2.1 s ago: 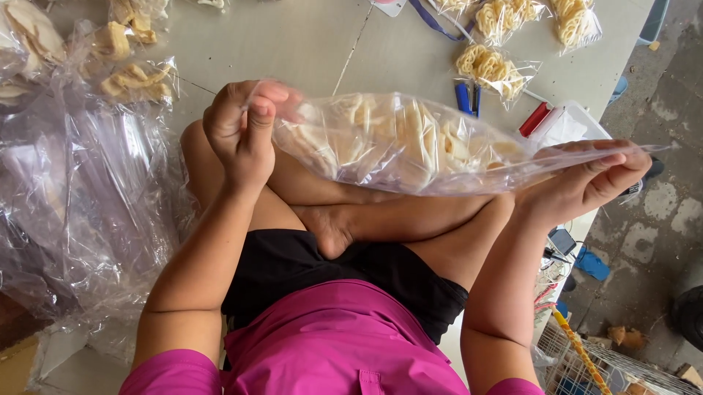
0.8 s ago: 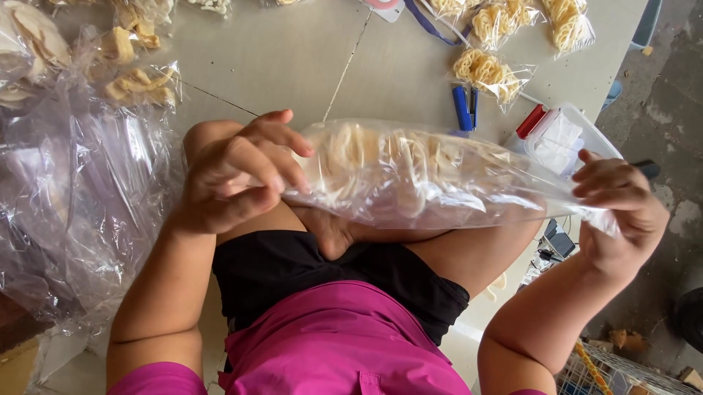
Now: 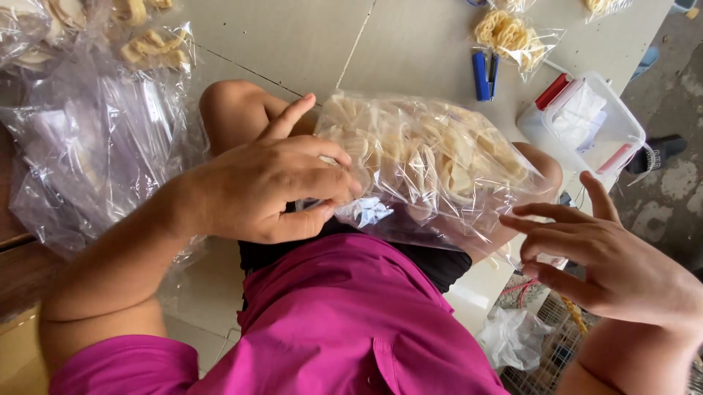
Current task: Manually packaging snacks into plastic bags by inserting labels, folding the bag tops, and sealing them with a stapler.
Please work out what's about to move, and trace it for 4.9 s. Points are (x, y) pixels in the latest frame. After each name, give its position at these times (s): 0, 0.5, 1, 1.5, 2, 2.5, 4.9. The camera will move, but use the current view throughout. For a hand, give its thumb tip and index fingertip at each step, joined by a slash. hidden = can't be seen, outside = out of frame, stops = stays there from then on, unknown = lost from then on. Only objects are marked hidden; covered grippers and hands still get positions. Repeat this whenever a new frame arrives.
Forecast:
clear plastic bag of pale crackers: (423, 165) (424, 152) (423, 162) (423, 119) (429, 111) (418, 92) (412, 228)
left hand: (334, 216)/(345, 207) (300, 245)/(294, 248) (285, 244)/(267, 242) (289, 141)/(284, 135) (301, 86)/(318, 62) (280, 44)/(297, 44) unknown
right hand: (531, 273)/(527, 273) (562, 271)/(538, 272) (569, 278)/(555, 274) (610, 164)/(631, 105) (576, 116)/(579, 112) (569, 115)/(552, 117) outside

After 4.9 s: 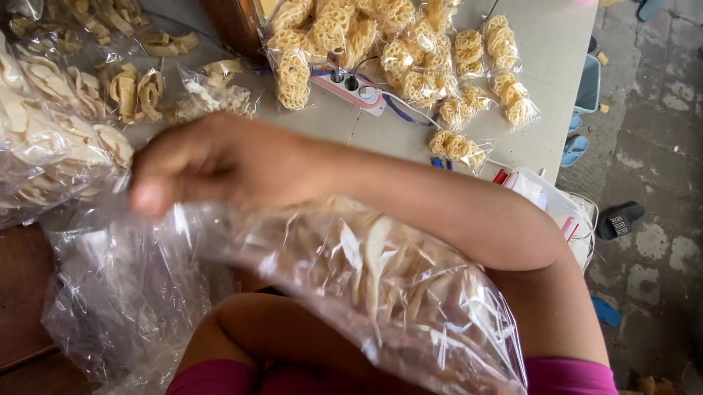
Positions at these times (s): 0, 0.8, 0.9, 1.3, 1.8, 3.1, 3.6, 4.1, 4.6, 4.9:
clear plastic bag of pale crackers: (379, 285) (387, 181) (386, 192) (382, 207) (376, 196) (373, 202) (375, 230) (359, 241) (358, 238) (358, 245)
right hand: (165, 186)/(151, 196) (521, 179)/(501, 182) (514, 181)/(497, 184) (507, 211)/(507, 206) (521, 228)/(514, 225) (512, 211)/(495, 210) (487, 230)/(477, 249) (447, 304)/(446, 319) (424, 300)/(429, 301) (430, 315)/(433, 315)

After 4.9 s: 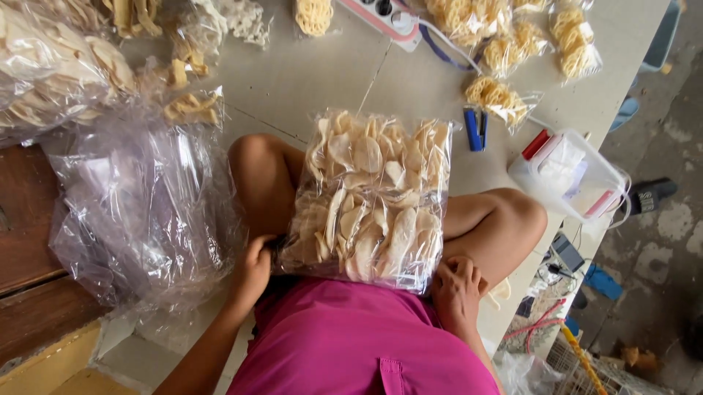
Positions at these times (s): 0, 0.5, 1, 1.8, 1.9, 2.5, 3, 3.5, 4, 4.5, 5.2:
clear plastic bag of pale crackers: (371, 200) (355, 173) (397, 169) (401, 147) (406, 157) stops
blue stapler: (476, 128) (476, 128) (476, 128) (476, 128) (476, 128) (476, 128) (476, 128) (471, 130) (483, 111) (479, 160) (513, 125)
left hand: (267, 250)/(277, 240) (350, 197)/(292, 125) (426, 192)/(405, 121) (419, 172)/(424, 139) (420, 176)/(423, 147) (417, 161)/(416, 157) (411, 159)/(411, 143) (406, 155)/(401, 156) (413, 163)/(408, 161) (429, 177)/(421, 176) (431, 187)/(427, 136)
right hand: (438, 277)/(441, 277) (369, 199)/(378, 147) (415, 156)/(449, 137) (426, 158)/(424, 157) (423, 158)/(421, 156) (423, 155)/(432, 149) (424, 156)/(428, 158) (457, 141)/(490, 135) (517, 106)/(499, 93) (523, 164)/(514, 118) (553, 113)/(535, 81)

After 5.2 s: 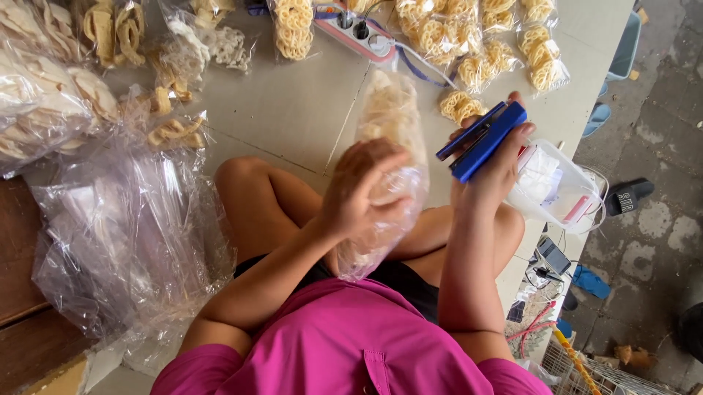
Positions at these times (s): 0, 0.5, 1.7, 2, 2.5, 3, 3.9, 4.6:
clear plastic bag of pale crackers: (382, 173) (343, 125) (369, 185) (391, 186) (387, 186) (376, 181) (375, 216) (377, 205)
blue stapler: (483, 140) (452, 173) (452, 173) (452, 173) (452, 173) (452, 173) (452, 173) hidden
left hand: (412, 201)/(404, 153) (276, 130)/(247, 115) (408, 216)/(388, 143) (406, 189)/(397, 138) (397, 173)/(390, 127) (394, 191)/(396, 156) (387, 180)/(386, 176) (387, 176)/(386, 164)
right hand: (521, 127)/(504, 97) (430, 159)/(429, 146) (410, 173)/(421, 167) (403, 160)/(401, 155) (406, 152)/(417, 148) (395, 166)/(395, 163) (388, 174)/(389, 173) (392, 165)/(403, 157)

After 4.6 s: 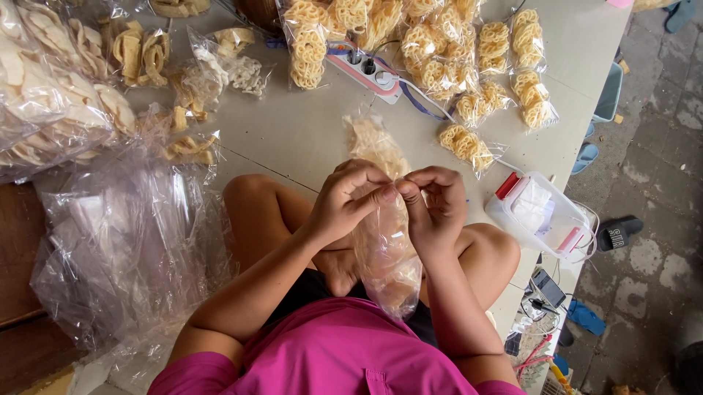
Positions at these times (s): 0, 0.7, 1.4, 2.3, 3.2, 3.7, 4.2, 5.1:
clear plastic bag of pale crackers: (384, 219) (383, 207) (376, 207) (385, 204) (387, 201) (388, 202) (387, 202) (331, 183)
blue stapler: hidden hidden (461, 204) (463, 171) (459, 180) (447, 181) (445, 173) (434, 190)
left hand: (394, 193)/(394, 182) (389, 177)/(382, 170) (361, 172)/(360, 173) (399, 186)/(394, 191) (411, 192)/(403, 194) (415, 210)/(412, 194) (420, 212)/(412, 195) (258, 176)/(266, 141)
right hand: (400, 183)/(410, 176) (396, 171)/(404, 175) (436, 193)/(438, 186) (485, 150)/(460, 133) (490, 169)/(467, 152) (467, 164)/(454, 157) (461, 150)/(446, 153) (403, 186)/(370, 189)

